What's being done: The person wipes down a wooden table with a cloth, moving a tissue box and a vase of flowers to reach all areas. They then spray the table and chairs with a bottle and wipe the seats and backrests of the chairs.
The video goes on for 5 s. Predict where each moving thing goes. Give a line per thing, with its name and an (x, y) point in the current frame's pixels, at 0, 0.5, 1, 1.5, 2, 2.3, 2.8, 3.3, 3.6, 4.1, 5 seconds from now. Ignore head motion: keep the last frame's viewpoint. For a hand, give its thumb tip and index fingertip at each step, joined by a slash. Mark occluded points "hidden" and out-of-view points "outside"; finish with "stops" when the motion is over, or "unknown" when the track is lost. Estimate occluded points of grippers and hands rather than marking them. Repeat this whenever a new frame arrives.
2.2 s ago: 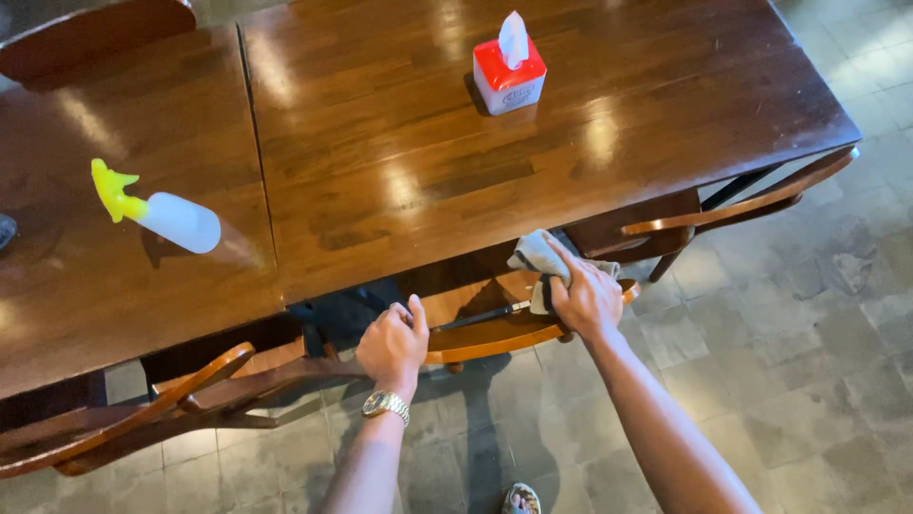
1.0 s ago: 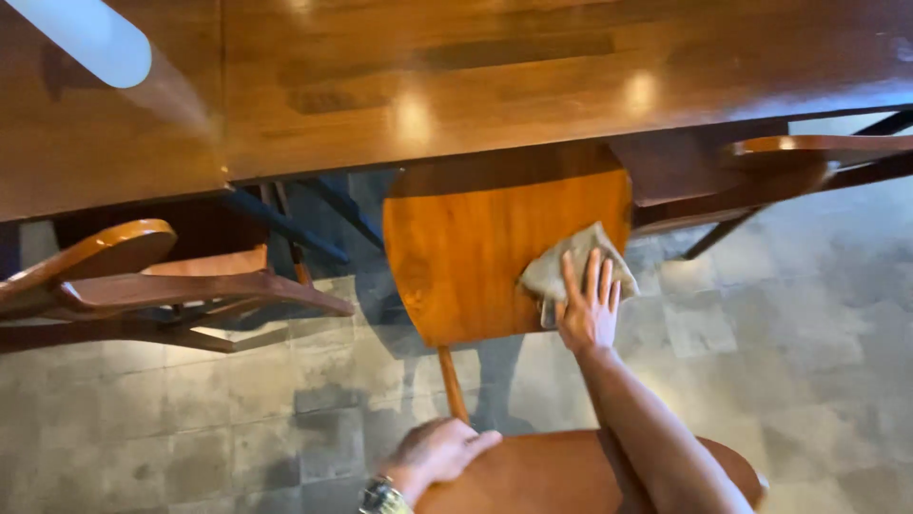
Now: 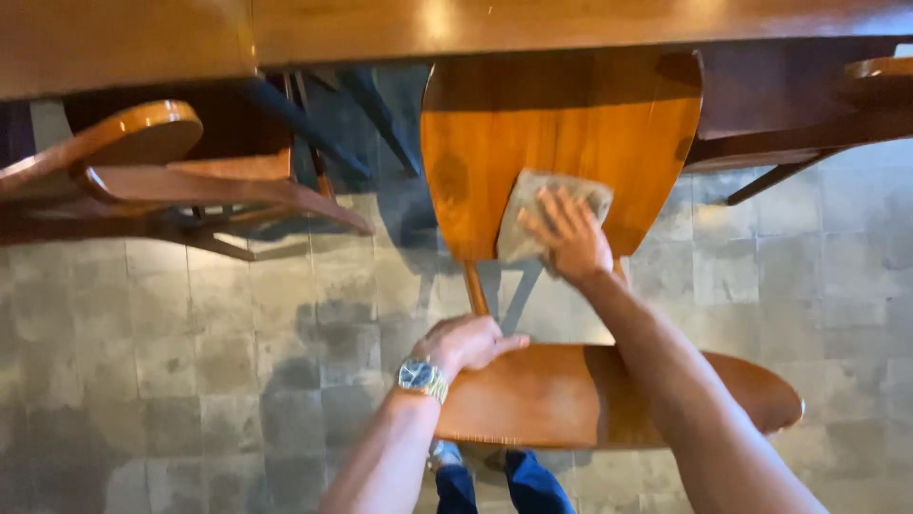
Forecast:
grey cleaning cloth: (551, 217) (579, 138) (468, 237) (609, 220) (453, 365) (479, 340) (494, 342) (672, 339) (716, 308) (653, 293) (907, 199)
wooden chair: (571, 236) (579, 262) (578, 253) (527, 253) (490, 240) (487, 260) (545, 319) (564, 356) (597, 347) (554, 331) (647, 313)
left hand: (524, 340)/(486, 358) (536, 406)/(501, 424) (536, 409)/(504, 427) (484, 401)/(476, 401) (382, 343)/(383, 338) (357, 325)/(350, 313) (450, 340)/(447, 305) (482, 318)/(482, 281) (508, 295)/(498, 245) (465, 295)/(454, 258) (696, 294)/(684, 248)
right hand: (542, 256)/(518, 219) (587, 172)/(573, 130) (483, 266)/(444, 242) (607, 260)/(593, 209) (454, 399)/(440, 351) (477, 367)/(481, 333) (499, 354)/(510, 345) (649, 361)/(672, 352) (684, 330)/(704, 306) (623, 325)/(650, 290) (872, 235)/outside

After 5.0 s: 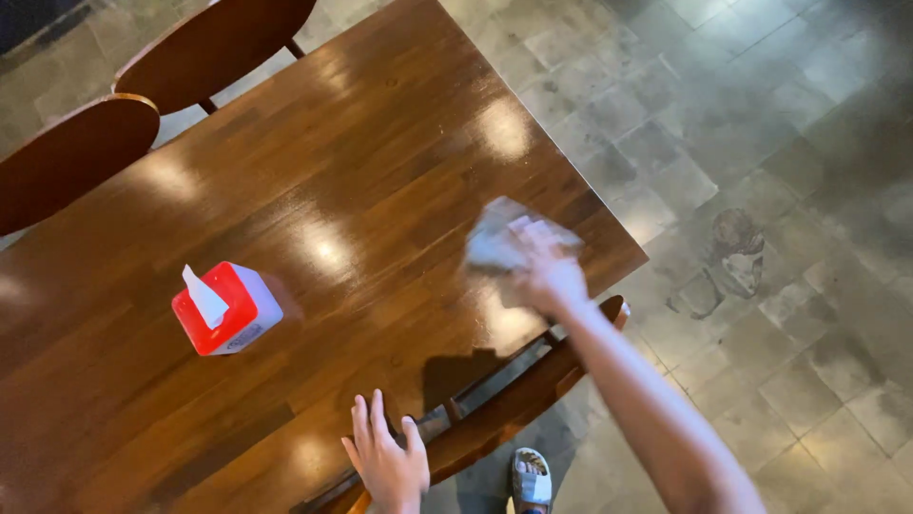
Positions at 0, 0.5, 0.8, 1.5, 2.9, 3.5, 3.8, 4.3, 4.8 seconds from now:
grey cleaning cloth: (514, 240) (351, 321) (446, 206) (418, 367) outside (491, 358) (483, 366) (395, 454) (489, 329)
wooden chair: (506, 407) (506, 407) (506, 407) (506, 407) (500, 416) (458, 425) (457, 421) (467, 403) (451, 443)
left hand: (406, 418)/(376, 390) (416, 410)/(387, 380) (413, 414)/(379, 387) (411, 430)/(402, 417) outside outside outside outside outside
right hand: (515, 274)/(517, 228) (362, 350)/(335, 324) (461, 242)/(447, 211) (430, 411)/(397, 365) outside (500, 385)/(479, 363) (494, 377)/(469, 367) (425, 478)/(389, 475) (484, 348)/(464, 325)

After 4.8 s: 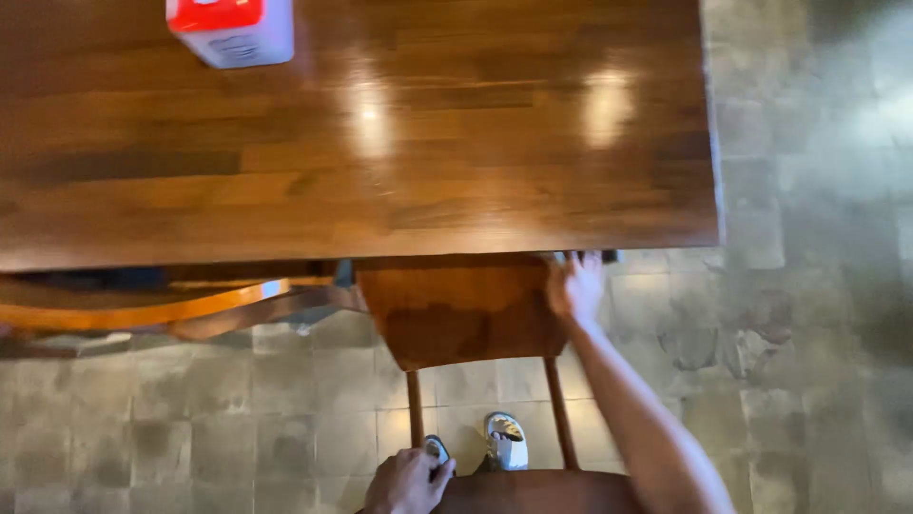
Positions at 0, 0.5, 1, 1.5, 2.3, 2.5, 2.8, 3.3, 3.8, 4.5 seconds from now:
grey cleaning cloth: (573, 266) (535, 361) (581, 462) (588, 337) outside (42, 425) outside outside outside outside
wooden chair: (474, 340) (506, 366) (553, 496) outside outside outside hidden hidden hidden hidden
left hand: (450, 465)/(439, 479) (462, 492)/(447, 496) (438, 483)/(429, 439) (373, 379)/(369, 325) outside outside/(21, 467) outside outside outside outside
right hand: (554, 280)/(553, 246) (529, 398)/(512, 377) (621, 487)/(591, 429) (639, 393)/(624, 308) outside/(135, 509) (55, 359)/(43, 328) outside outside outside/(52, 239) outside

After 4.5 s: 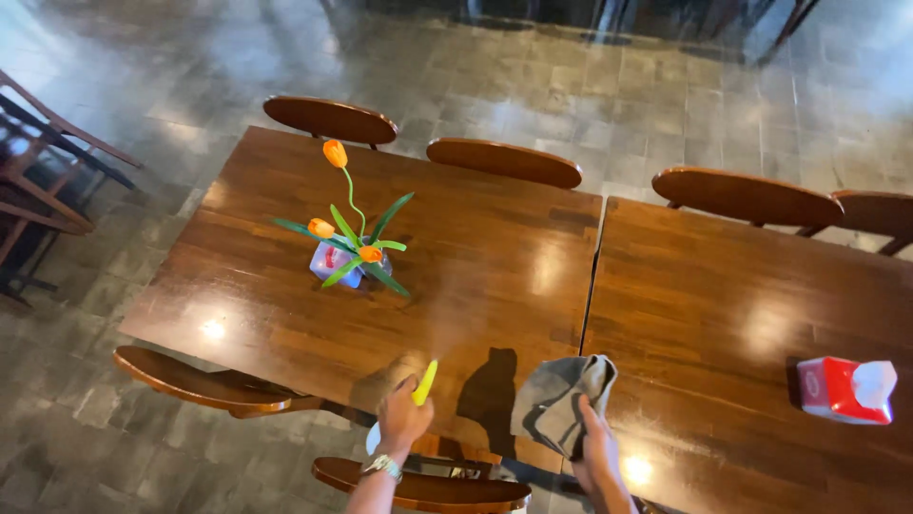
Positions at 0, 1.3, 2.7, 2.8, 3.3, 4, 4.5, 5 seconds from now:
grey cleaning cloth: (562, 403) (384, 391) (563, 280) (584, 290) (494, 345) (446, 344) (478, 335) (526, 312)
spray bottle with yellow nozzle: (399, 411) (253, 394) (253, 294) stops
left hand: (427, 395)/(420, 378) (245, 356)/(249, 356) (414, 281)/(412, 263) (417, 278)/(415, 261) (419, 268)/(422, 253) (411, 267)/(413, 255) (406, 266)/(409, 251) (414, 274)/(413, 257)
right hand: (588, 400)/(573, 394) (396, 387)/(401, 383) (560, 272)/(575, 256) (577, 281)/(601, 268) (482, 360)/(498, 331) (447, 363)/(451, 327) (455, 345)/(476, 322) (515, 317)/(537, 297)

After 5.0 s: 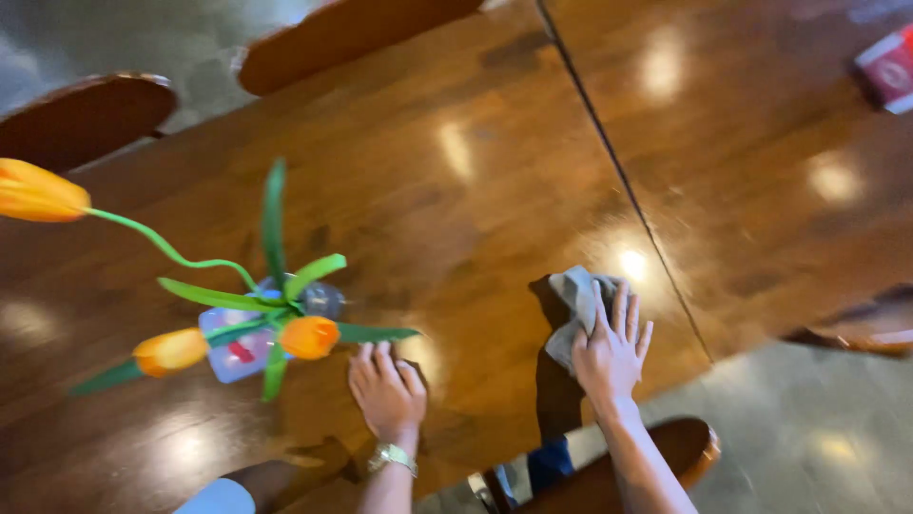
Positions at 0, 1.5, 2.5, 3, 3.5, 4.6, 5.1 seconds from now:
grey cleaning cloth: (582, 314) (511, 251) (473, 58) (503, 80) (541, 49) (562, 52) (624, 223)
left hand: (400, 360)/(383, 338) (427, 267)/(420, 247) (445, 237)/(413, 222) (450, 233)/(414, 220) (442, 227)/(406, 218) (440, 224)/(420, 211) (436, 216)/(413, 204)
right hand: (571, 328)/(585, 286) (507, 281)/(473, 238) (466, 73)/(444, 37) (486, 102)/(482, 76) (533, 59)/(523, 25) (553, 82)/(545, 31) (613, 250)/(609, 198)

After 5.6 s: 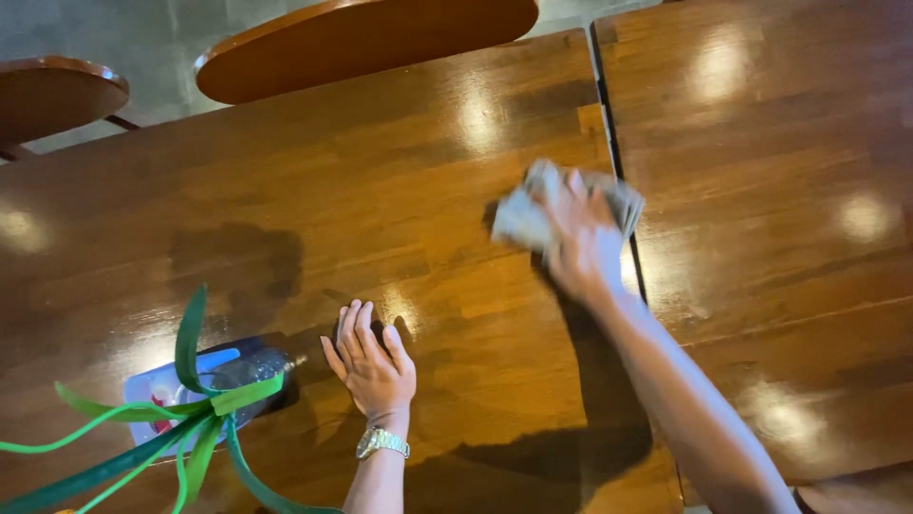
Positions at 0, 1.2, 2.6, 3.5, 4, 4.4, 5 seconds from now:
grey cleaning cloth: (565, 210) (488, 366) (536, 346) (355, 432) (505, 489) outside outside
left hand: (387, 325)/(368, 303) (379, 315)/(355, 288) (347, 375)/(332, 335) outside outside outside outside
right hand: (555, 231)/(536, 186) (502, 378)/(454, 352) (533, 373)/(520, 324) (353, 451)/(327, 424) outside/(496, 487) outside outside/(660, 492)

